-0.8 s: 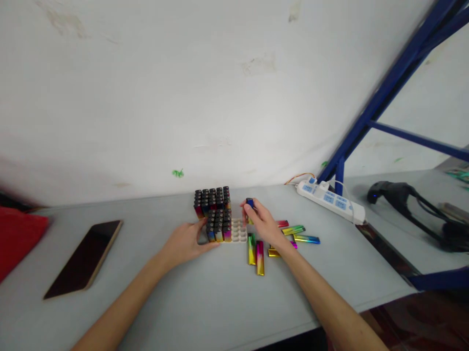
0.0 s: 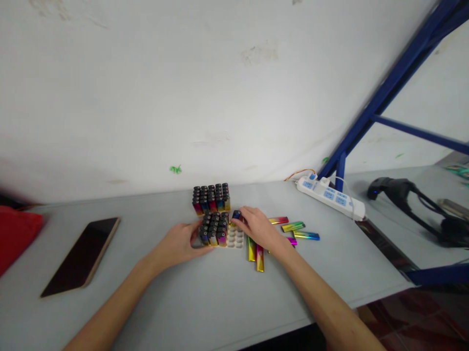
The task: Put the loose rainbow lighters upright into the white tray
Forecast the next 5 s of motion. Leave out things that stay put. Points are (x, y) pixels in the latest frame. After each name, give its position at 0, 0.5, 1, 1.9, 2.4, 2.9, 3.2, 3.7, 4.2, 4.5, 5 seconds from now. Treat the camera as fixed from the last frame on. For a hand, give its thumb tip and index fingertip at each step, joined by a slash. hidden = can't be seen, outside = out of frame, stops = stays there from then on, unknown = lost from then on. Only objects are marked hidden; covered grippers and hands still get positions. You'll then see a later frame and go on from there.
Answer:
green and gold lighter: (251, 250) (251, 250) (248, 222) (257, 211) (241, 227) (231, 223) stops
green and gold lighter: (292, 226) (292, 226) (292, 226) (292, 226) (292, 226) (292, 226) (292, 226) (292, 225) (289, 197) (258, 200) (253, 216)
left hand: (212, 245)/(204, 234) (216, 245)/(207, 227) (212, 246)/(203, 233) (212, 245)/(205, 225) (214, 245)/(206, 225) (214, 245)/(208, 224) (214, 244)/(206, 225) (214, 244)/(205, 225) (214, 245)/(206, 226) (214, 245)/(207, 224) (213, 245)/(204, 229)
right hand: (229, 222)/(235, 225) (247, 234)/(252, 227) (250, 226)/(247, 223) (247, 204)/(255, 219) (235, 214)/(243, 225) (227, 225)/(234, 229) (237, 223)/(246, 227) (296, 228)/(294, 226) (288, 192)/(287, 194) (256, 193)/(253, 195) (249, 202)/(254, 223)

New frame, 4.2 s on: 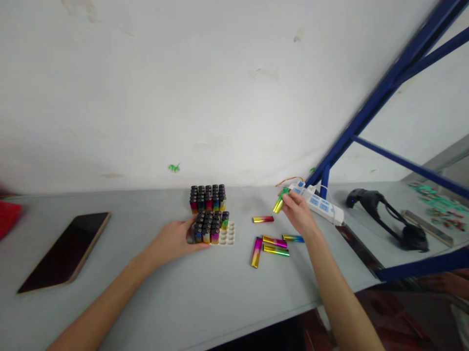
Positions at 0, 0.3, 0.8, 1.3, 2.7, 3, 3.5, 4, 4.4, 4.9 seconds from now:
green and gold lighter: (281, 200) (254, 201) (249, 216) (242, 212) (226, 224) stops
blue and gold lighter: (293, 238) (293, 238) (293, 238) (293, 238) hidden (294, 238) (282, 209) (247, 211) (249, 214) (236, 223)
right hand: (280, 195)/(279, 198) (252, 195)/(249, 197) (245, 203)/(248, 223) (240, 208)/(236, 214) (264, 221)/(263, 223) (298, 241)/(296, 235) (281, 200)/(281, 207) (238, 211)/(243, 222) (239, 212)/(247, 225) (232, 221)/(238, 229)

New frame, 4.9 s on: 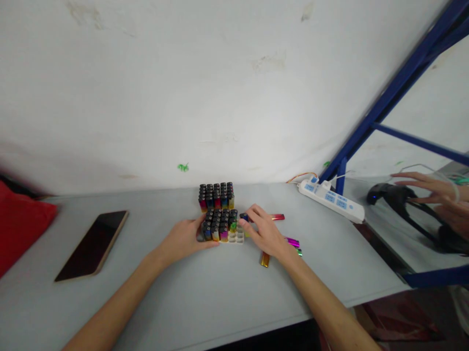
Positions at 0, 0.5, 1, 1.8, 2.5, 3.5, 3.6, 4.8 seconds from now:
blue and gold lighter: (245, 220) (235, 226) stops
magenta and gold lighter: (291, 242) (291, 242) (291, 242) (291, 242) (287, 239) (259, 204) (256, 211) (236, 232)
red and gold lighter: (276, 217) (276, 217) (274, 217) (277, 199) (274, 217) stops
right hand: (240, 218)/(247, 227) (229, 232)/(239, 234) (272, 220)/(271, 214) (275, 195)/(273, 201) (281, 228)/(281, 223) (249, 199)/(253, 213) (243, 207)/(253, 223) (229, 236)/(235, 237)

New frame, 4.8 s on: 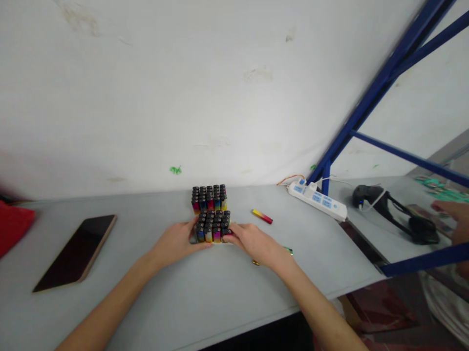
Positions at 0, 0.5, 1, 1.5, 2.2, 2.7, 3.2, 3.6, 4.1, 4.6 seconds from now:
red and gold lighter: (262, 216) (262, 216) (262, 217) (256, 210) (247, 206) (248, 211) (235, 217) stops
magenta and gold lighter: (256, 262) (256, 262) (256, 262) (256, 262) (256, 262) (256, 262) (256, 262) (256, 262) (249, 228) (249, 214)
left hand: (211, 242)/(204, 227) (210, 241)/(203, 225) (211, 241)/(203, 224) (206, 244)/(199, 233) (206, 245)/(197, 234) (206, 244)/(198, 233) stops
right hand: (222, 237)/(228, 239) (222, 238)/(228, 235) (258, 225)/(257, 229) (255, 212)/(256, 210) (239, 203)/(242, 216) (238, 209)/(242, 220) (231, 219)/(236, 225) (250, 225)/(251, 217) (239, 220)/(243, 226) (238, 210)/(246, 222)

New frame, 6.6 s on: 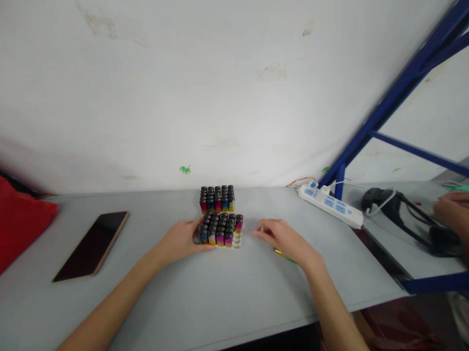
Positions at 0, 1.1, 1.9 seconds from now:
green and gold lighter: (285, 255) (255, 214) (257, 216)
right hand: (254, 233)/(257, 237) (248, 209)/(248, 221) (249, 216)/(250, 224)

